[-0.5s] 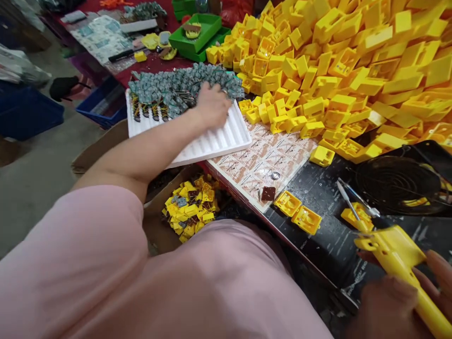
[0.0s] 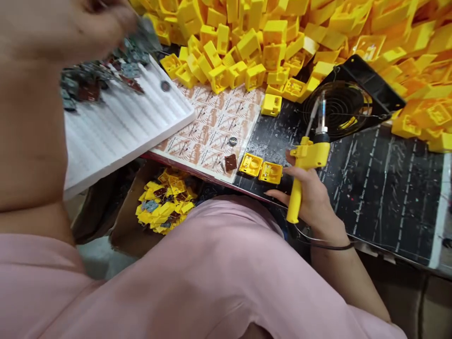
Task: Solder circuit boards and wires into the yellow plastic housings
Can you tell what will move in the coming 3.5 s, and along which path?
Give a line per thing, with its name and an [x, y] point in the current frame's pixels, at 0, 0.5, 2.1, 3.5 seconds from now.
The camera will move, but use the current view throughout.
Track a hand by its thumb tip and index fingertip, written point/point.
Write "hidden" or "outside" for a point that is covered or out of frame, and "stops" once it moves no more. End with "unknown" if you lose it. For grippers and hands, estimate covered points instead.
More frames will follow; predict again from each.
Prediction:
yellow soldering gun: [308, 158] [310, 161] [379, 219] [332, 212]
right hand: [271, 188]/[279, 172] [268, 186]/[284, 167] [380, 236]/[394, 205] [321, 215]/[324, 212]

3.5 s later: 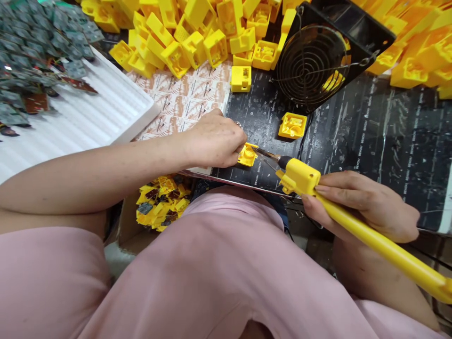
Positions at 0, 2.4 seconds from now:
yellow soldering gun: [314, 191] [326, 119]
right hand: [301, 196]/[307, 191] [280, 147]/[290, 134]

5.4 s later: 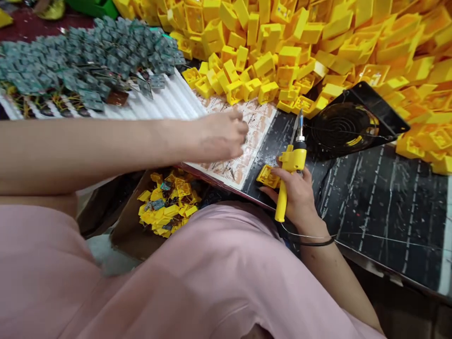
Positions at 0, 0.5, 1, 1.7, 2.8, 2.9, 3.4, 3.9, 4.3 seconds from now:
yellow soldering gun: [292, 164] [329, 182] [386, 211] [321, 221] [338, 218] [337, 215] [336, 217] [323, 213] [323, 211]
yellow plastic housing: [268, 176] [291, 182] stops

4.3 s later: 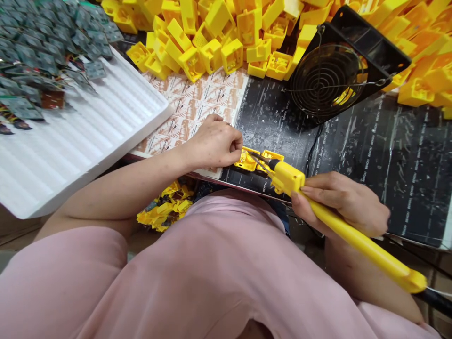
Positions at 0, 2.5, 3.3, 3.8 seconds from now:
yellow soldering gun: [302, 190] [290, 146] [321, 174] [353, 185]
yellow plastic housing: [271, 160] [252, 161] stops
yellow plastic housing: [247, 159] [226, 147] [235, 142] [231, 154]
left hand: [237, 150]/[236, 153] [217, 144]/[217, 133] [250, 137]/[246, 139] [238, 143]/[239, 147]
right hand: [290, 190]/[301, 198] [258, 174]/[261, 158] [290, 184]/[292, 182] [361, 197]/[380, 163]

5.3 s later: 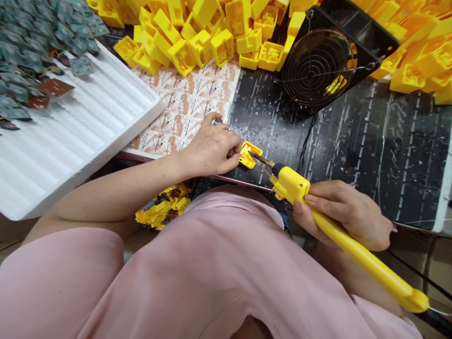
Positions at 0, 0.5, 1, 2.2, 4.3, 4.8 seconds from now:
yellow soldering gun: [305, 198] [312, 192] [309, 193] [295, 191] [325, 135] [300, 131]
yellow plastic housing: hidden hidden hidden hidden [264, 129] [273, 150]
yellow plastic housing: hidden hidden hidden hidden [228, 122] [241, 124]
left hand: [236, 153]/[233, 156] [237, 149]/[236, 151] [235, 149]/[231, 152] [242, 143]/[240, 146] [215, 130]/[223, 127] [238, 148]/[245, 131]
right hand: [286, 194]/[300, 203] [298, 193]/[317, 180] [296, 192]/[308, 179] [278, 187]/[294, 194] [293, 158]/[292, 141] [264, 162]/[274, 142]

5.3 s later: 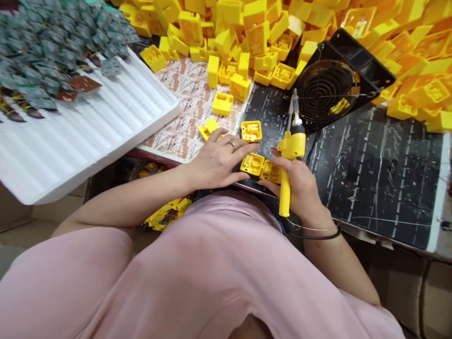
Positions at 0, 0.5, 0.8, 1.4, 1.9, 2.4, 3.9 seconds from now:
yellow soldering gun: [291, 151] [278, 150] [278, 152] [293, 148] [297, 148] [295, 146] [298, 195]
yellow plastic housing: [271, 171] [273, 170] [274, 169] [276, 168] [282, 169] [277, 168] [276, 166]
yellow plastic housing: [210, 129] [221, 146] [221, 148] [236, 160] stops
left hand: [245, 169]/[252, 141] [216, 129]/[225, 124] [230, 154]/[227, 131] [130, 85]/[131, 77] [117, 76]/[110, 71] [100, 26]/[109, 20] [223, 159]/[224, 165]
right hand: [263, 177]/[270, 159] [250, 171]/[253, 156] [252, 173]/[257, 156] [261, 168]/[271, 150] [269, 164]/[276, 150] [260, 168]/[267, 155] [288, 198]/[301, 185]

